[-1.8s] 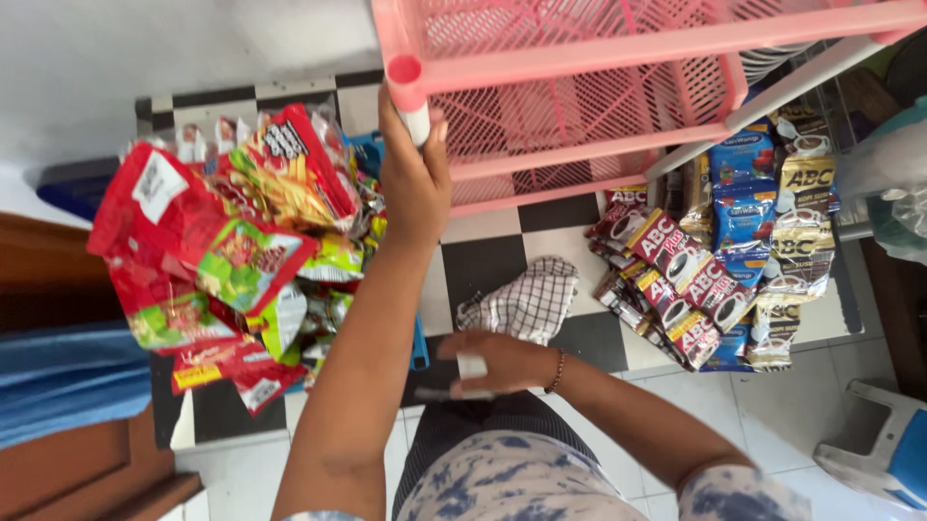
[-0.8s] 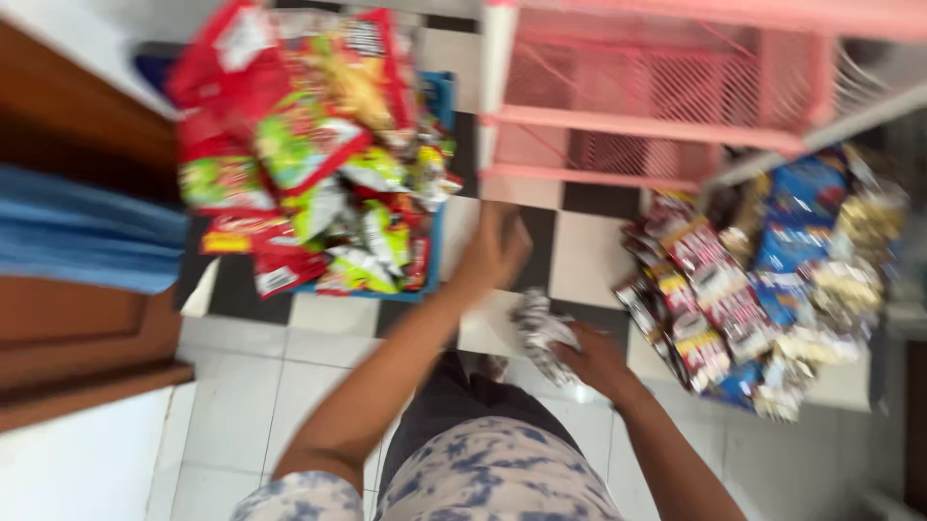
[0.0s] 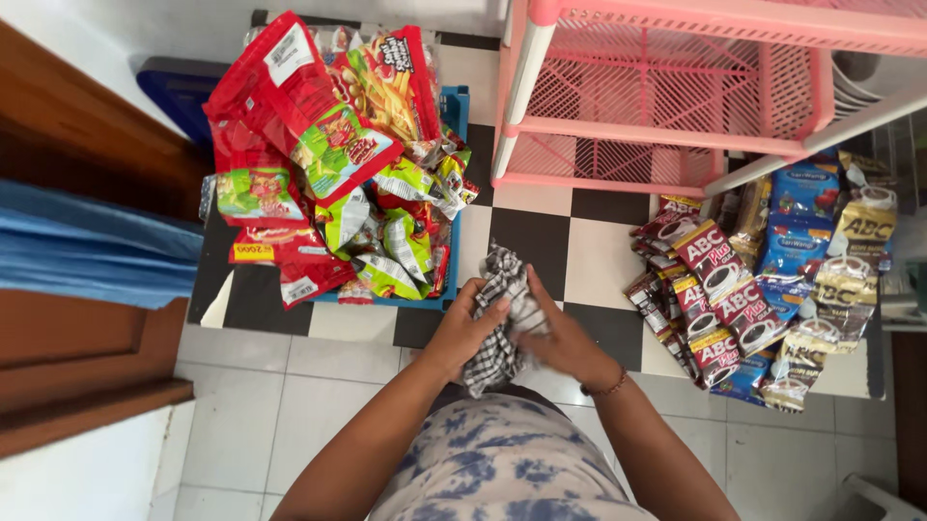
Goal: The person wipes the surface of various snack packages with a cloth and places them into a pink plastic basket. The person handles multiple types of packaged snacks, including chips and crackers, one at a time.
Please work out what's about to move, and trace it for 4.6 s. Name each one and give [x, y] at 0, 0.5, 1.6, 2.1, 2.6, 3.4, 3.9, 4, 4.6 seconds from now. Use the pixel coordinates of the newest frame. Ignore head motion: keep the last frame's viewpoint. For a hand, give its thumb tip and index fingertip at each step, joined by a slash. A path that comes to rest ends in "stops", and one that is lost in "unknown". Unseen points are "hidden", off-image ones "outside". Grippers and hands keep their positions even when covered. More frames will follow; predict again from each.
black and white checkered cloth: [500, 318] [597, 280] [533, 292] [385, 124] [382, 252] [423, 200] [418, 191] [408, 218] [471, 253]
red French Fries snack bag: [307, 113] [307, 113] [307, 113] [290, 123] [286, 200] [412, 313] [394, 273] [347, 193] [377, 188]
left hand: [501, 301]/[499, 290] [485, 296]/[484, 268] [504, 333]/[511, 288] [299, 173]/[237, 135] [237, 222]/[235, 190] [395, 267]/[416, 244] [366, 254]/[387, 221] [352, 235]/[387, 206] [332, 228]/[291, 182]
right hand: [525, 338]/[537, 279] [616, 300]/[599, 313] [548, 297]/[553, 281] [370, 139]/[391, 88] [375, 249]/[373, 200] [387, 285]/[375, 210] [402, 248]/[406, 181] [376, 305]/[357, 243] [445, 241]/[477, 203]

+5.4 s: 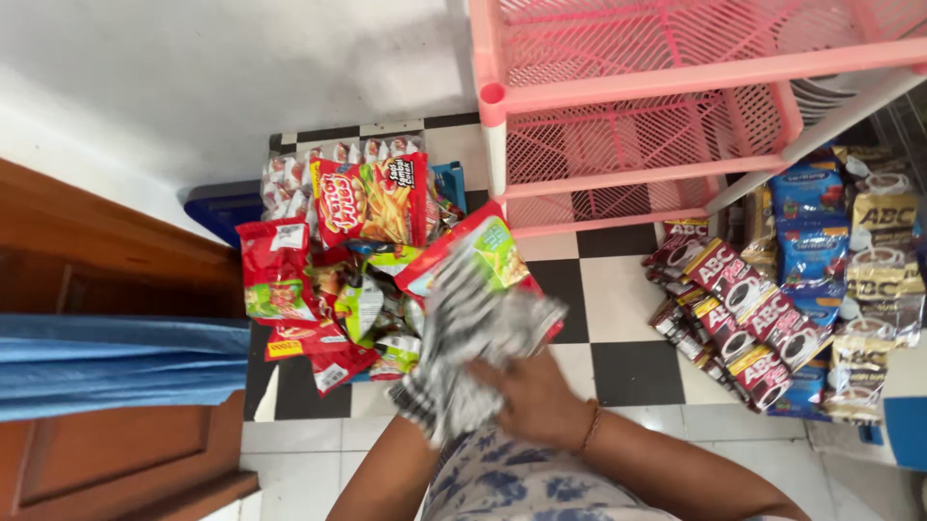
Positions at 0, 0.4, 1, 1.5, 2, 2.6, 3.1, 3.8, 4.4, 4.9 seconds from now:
black and white checkered cloth: [471, 344] [510, 302] [577, 329] stops
red French Fries snack bag: [478, 268] [460, 269] [574, 219] outside outside outside [591, 17] [591, 17] outside outside
left hand: [472, 308]/[494, 280] [442, 301]/[491, 272] [625, 276]/[551, 230] outside outside outside [439, 146]/[422, 107] [388, 295]/[373, 268] [412, 257]/[396, 228] outside
right hand: [497, 393]/[469, 338] [557, 356]/[530, 323] [624, 332]/[592, 217] outside outside unknown

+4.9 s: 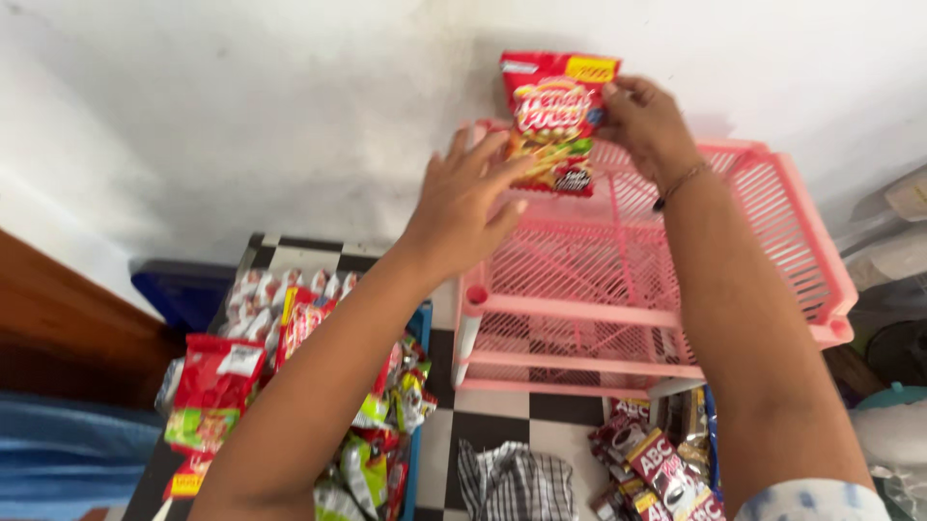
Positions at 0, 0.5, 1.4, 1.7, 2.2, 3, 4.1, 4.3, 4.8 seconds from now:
black and white checkered cloth: [516, 483] [516, 483] [516, 483] [516, 483] [516, 483] [516, 483] [529, 452] [470, 451] [462, 423]
red French Fries snack bag: [555, 123] [562, 117] [547, 109] [545, 107] [519, 162] stops
red French Fries snack bag: [309, 323] [309, 323] [309, 323] [309, 323] [309, 323] [337, 325] [399, 442] [434, 408] [461, 504]
left hand: [518, 214]/[529, 158] [551, 202]/[565, 121] [514, 188]/[548, 137] [512, 187]/[546, 139] [491, 254]/[502, 172] [263, 458]/[258, 429] [371, 441]/[368, 414] [421, 456]/[421, 422] [439, 472]/[455, 463]
right hand: [606, 88]/[601, 82] [585, 128]/[604, 85] [563, 146]/[622, 74] [576, 141]/[644, 56] [643, 167]/[665, 105] [371, 322]/[388, 306] [539, 475]/[542, 451] outside/[503, 474] [457, 479]/[450, 419]

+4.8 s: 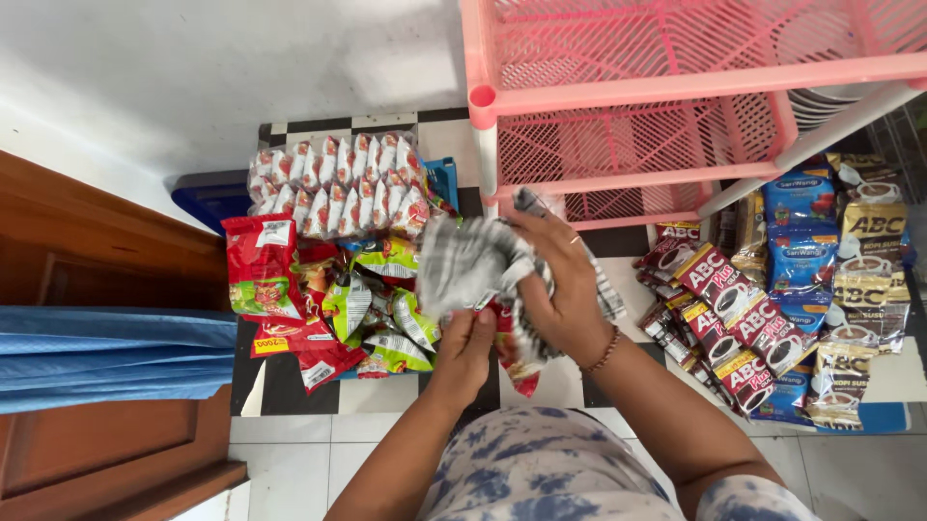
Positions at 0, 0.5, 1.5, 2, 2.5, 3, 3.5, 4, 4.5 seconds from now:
black and white checkered cloth: [500, 275] [498, 258] [593, 289] [564, 303] [543, 267] [507, 299] [533, 286] [550, 343] [550, 343]
red French Fries snack bag: [510, 340] [507, 345] [505, 284] [466, 289] [508, 339] [481, 398] [419, 293] [494, 247] [511, 234]
left hand: [485, 319]/[499, 312] [484, 311]/[488, 283] [454, 277]/[444, 245] [425, 273]/[413, 258] [465, 291]/[513, 259] [440, 290]/[493, 273] [374, 276]/[421, 255] [438, 302]/[415, 217] [468, 234]/[412, 148]
right hand: [501, 306]/[484, 250] [510, 300]/[504, 247] [569, 296]/[565, 268] [538, 326]/[544, 300] [523, 320]/[530, 263] [497, 311]/[492, 271] [518, 305]/[520, 299] [497, 316]/[533, 249] [550, 275]/[561, 210]

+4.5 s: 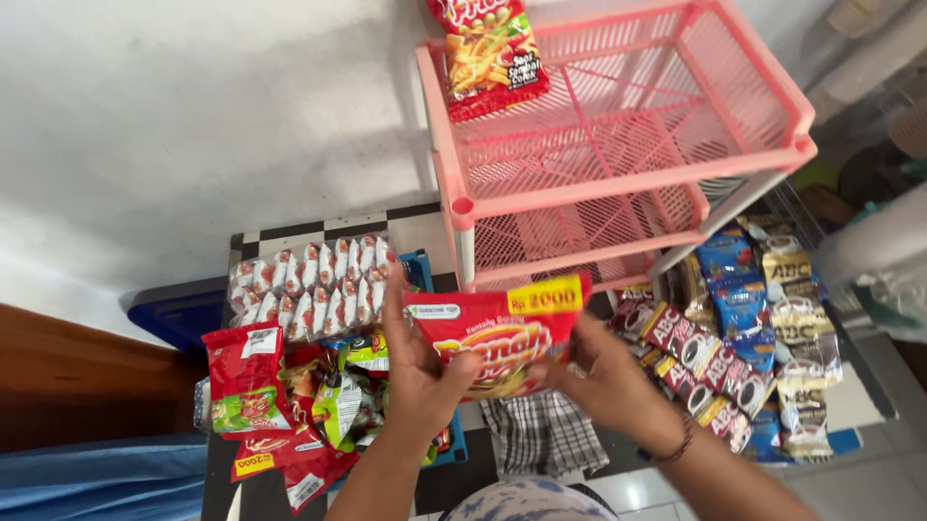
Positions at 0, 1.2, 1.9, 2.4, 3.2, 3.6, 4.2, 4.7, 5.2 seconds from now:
black and white checkered cloth: [543, 431] [543, 431] [543, 431] [543, 431] [543, 431] [543, 431] [545, 418] [581, 373] [520, 392]
red French Fries snack bag: [495, 340] [487, 50] [497, 75] [474, 111] hidden hidden hidden hidden hidden
red French Fries snack bag: [246, 378] [246, 378] [246, 378] [246, 378] [246, 378] [225, 429] [250, 413] [420, 386] [506, 333]
left hand: [458, 347]/[399, 273] [464, 347]/[428, 296] [448, 354]/[419, 308] [444, 386]/[422, 346] [263, 464]/[214, 452] [258, 458]/[170, 456] [257, 460]/[233, 421] [391, 412]/[400, 379] [535, 430]/[532, 391]
right hand: [534, 370]/[535, 310] [534, 72]/outside [539, 64]/[562, 16] [500, 103]/[513, 50] [267, 371]/[251, 345] [218, 404]/[200, 388] [471, 415]/[473, 375] [582, 384]/[582, 370] [554, 421]/[548, 362]

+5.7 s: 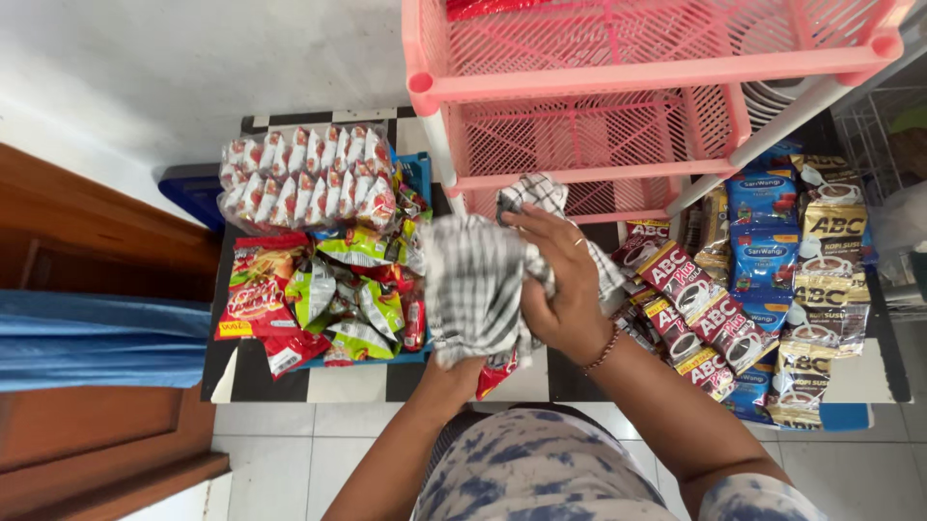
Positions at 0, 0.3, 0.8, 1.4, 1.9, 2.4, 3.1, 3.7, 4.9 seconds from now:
black and white checkered cloth: [500, 275] [490, 265] [489, 301] [546, 269] [491, 285] [524, 205] [556, 296] [532, 334] [532, 334]
red French Fries snack bag: [495, 369] [495, 363] [460, 234] [467, 278] [444, 239] [477, 301] [521, 265] [447, 237] [608, 26]
left hand: [485, 334]/[492, 296] [481, 327]/[491, 296] [455, 290]/[470, 267] [436, 292]/[444, 264] [444, 279]/[437, 240] [444, 281]/[488, 260] [466, 282]/[446, 234] [435, 275]/[420, 247] [434, 281]/[395, 210]
right hand: [510, 304]/[491, 247] [502, 292]/[509, 231] [490, 326]/[472, 284] [527, 291]/[525, 247] [502, 330]/[490, 296] [498, 281]/[497, 248] [537, 274]/[531, 259] [521, 333]/[533, 281] [623, 54]/[602, 10]

